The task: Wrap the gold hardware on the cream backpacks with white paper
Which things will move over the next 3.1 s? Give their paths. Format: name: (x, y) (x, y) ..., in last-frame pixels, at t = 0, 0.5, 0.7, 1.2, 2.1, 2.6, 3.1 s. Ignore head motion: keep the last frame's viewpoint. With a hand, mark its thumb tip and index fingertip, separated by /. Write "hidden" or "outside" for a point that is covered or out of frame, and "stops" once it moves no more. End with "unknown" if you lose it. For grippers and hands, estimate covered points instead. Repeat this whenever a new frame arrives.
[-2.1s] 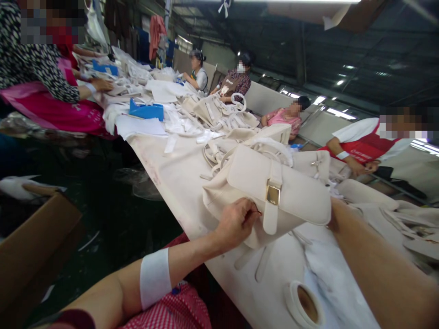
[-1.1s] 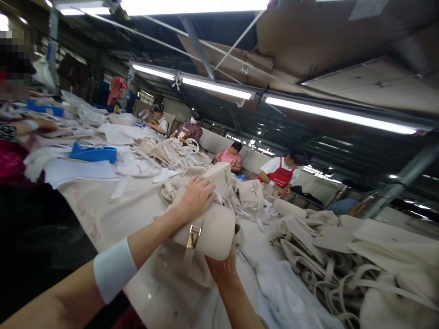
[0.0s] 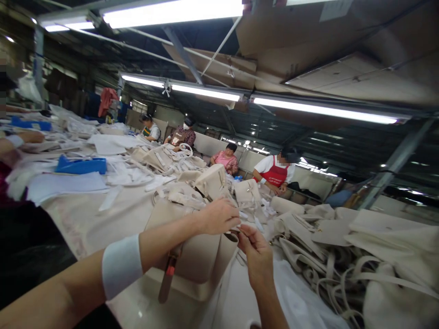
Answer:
cream backpack with gold buckle: (191, 249) (191, 253) (190, 252) (191, 253) (186, 250) (187, 250) (176, 233)
left hand: (238, 222)/(232, 228) (237, 236)/(237, 240) (236, 235)/(236, 240) (233, 231)/(235, 236) (235, 229)/(232, 235) (237, 233)/(235, 239) (200, 262)/(226, 271)
right hand: (240, 233)/(240, 228) (244, 237)/(243, 236) (243, 232)/(243, 239) (252, 239)/(248, 232) (244, 259)/(247, 271) (253, 241)/(250, 233) (198, 212)/(196, 204)

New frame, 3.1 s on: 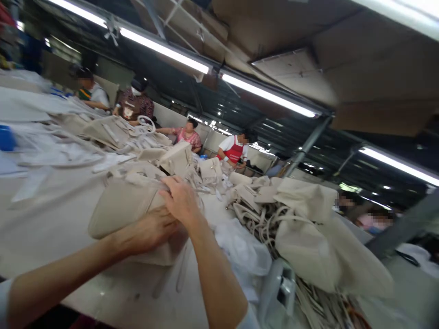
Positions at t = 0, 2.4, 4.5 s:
cream backpack with gold buckle: (137, 215) (161, 215) (146, 230)
cream leather hang tag with thin strap: hidden (288, 312) (160, 208)
left hand: (166, 236)/(190, 238) (171, 175)/(166, 178) (156, 209)/(164, 215)
right hand: (162, 191)/(160, 184) (279, 323)/(268, 304) (146, 210)/(148, 202)

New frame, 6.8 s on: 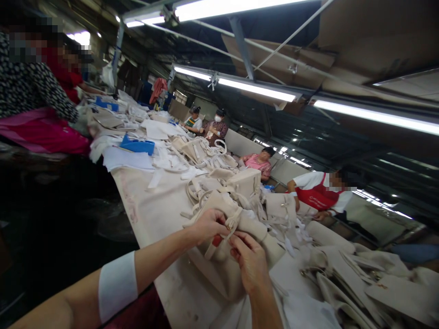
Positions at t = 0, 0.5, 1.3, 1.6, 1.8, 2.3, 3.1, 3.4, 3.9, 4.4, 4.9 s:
cream leather hang tag with thin strap: (232, 227) (233, 227) (233, 227) (234, 228) (234, 227) (232, 229) (237, 228) (236, 227) (236, 229) (233, 240) (221, 251)
left hand: (229, 234)/(225, 228) (232, 246)/(230, 238) (228, 239)/(222, 230) (229, 242)/(227, 238) (228, 239)/(226, 248) (225, 231)/(225, 237) (231, 241)/(230, 240) (232, 237)/(228, 238) (232, 238)/(228, 239) (232, 233)/(232, 235) (229, 236)/(223, 238)
right hand: (230, 235)/(229, 233) (231, 234)/(229, 236) (234, 237)/(233, 233) (234, 236)/(234, 232) (234, 236)/(234, 232) (233, 236)/(232, 230) (235, 238)/(234, 235) (234, 239)/(232, 233) (233, 241)/(231, 235) (235, 243)/(234, 236) (219, 260)/(215, 259)

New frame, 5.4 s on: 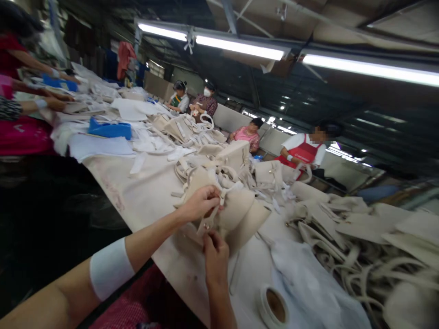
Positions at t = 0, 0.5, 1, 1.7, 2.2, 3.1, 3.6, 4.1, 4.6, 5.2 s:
cream backpack with gold buckle: (221, 215) (224, 209) (224, 209) (224, 209) (224, 209) (224, 209) (224, 209) (224, 209) (211, 203) (185, 204)
cream leather hang tag with thin strap: (209, 220) (210, 214) (210, 213) (212, 211) (213, 210) (212, 210) (211, 210) (211, 209) (211, 201) (211, 193)
white wrapping paper sheet: hidden (304, 310) (304, 310) (304, 310) (304, 310) (304, 312) (298, 306) (312, 289) (220, 209) (213, 216)
right hand: (205, 236)/(199, 237) (241, 256)/(233, 250) (297, 302)/(288, 294) (290, 312)/(289, 308) (281, 328)/(281, 311) (317, 312)/(303, 308) (284, 317)/(279, 315) (321, 304)/(316, 308) (207, 232)/(203, 231) (246, 216)/(250, 212)

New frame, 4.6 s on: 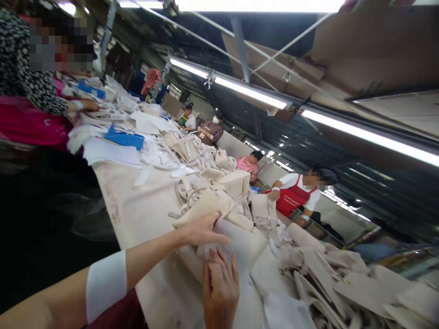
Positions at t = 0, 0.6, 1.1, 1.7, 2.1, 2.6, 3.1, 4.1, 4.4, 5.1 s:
cream leather hang tag with thin strap: (214, 231) (215, 223) (214, 223) (207, 243) (215, 240) (218, 258) (218, 258) (227, 257) (226, 256) (228, 260)
white wrapping paper sheet: (230, 245) (221, 250) (221, 259) (208, 267) (220, 238) (219, 253) (226, 262) (234, 260) (233, 257) (230, 260)
left hand: (226, 238)/(217, 228) (215, 240)/(218, 233) (215, 236)/(217, 227) (217, 242)/(209, 230) (213, 247)/(204, 241) (216, 243)/(208, 249) unknown
right hand: (205, 265)/(201, 264) (246, 255)/(249, 250) (243, 256)/(239, 260) (222, 240)/(219, 239) (219, 232)/(220, 229) (223, 237)/(223, 234) (226, 252)/(226, 239) (233, 254)/(233, 258) (232, 255)/(233, 255) (238, 259)/(233, 253)

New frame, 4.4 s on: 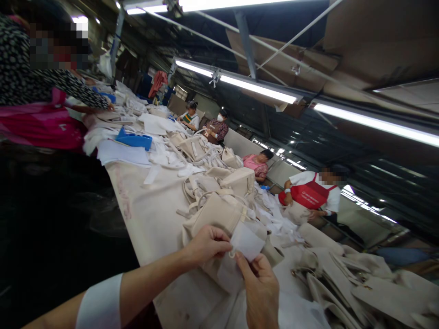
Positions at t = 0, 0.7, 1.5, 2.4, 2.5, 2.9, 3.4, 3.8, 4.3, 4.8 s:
cream leather hang tag with thin strap: (233, 253) (235, 257) (235, 264) (248, 265) (249, 265) (251, 263) (230, 256) (223, 249) (232, 233) (232, 230)
white wrapping paper sheet: (240, 254) (236, 257) (243, 262) (257, 267) (255, 261) (251, 259) (231, 252) (222, 248) (232, 231) (230, 230)
left hand: (238, 251)/(230, 250) (238, 254)/(230, 253) (254, 256)/(249, 260) (260, 243)/(250, 244) (260, 233)/(253, 233) (246, 241)/(251, 251) (239, 248)/(230, 247) (225, 232)/(219, 231) (233, 237)/(229, 240) (228, 236)/(227, 241)
right hand: (239, 252)/(240, 253) (245, 256)/(240, 250) (245, 261)/(262, 247) (249, 273)/(250, 273) (253, 277)/(254, 277) (249, 276)/(250, 273) unknown

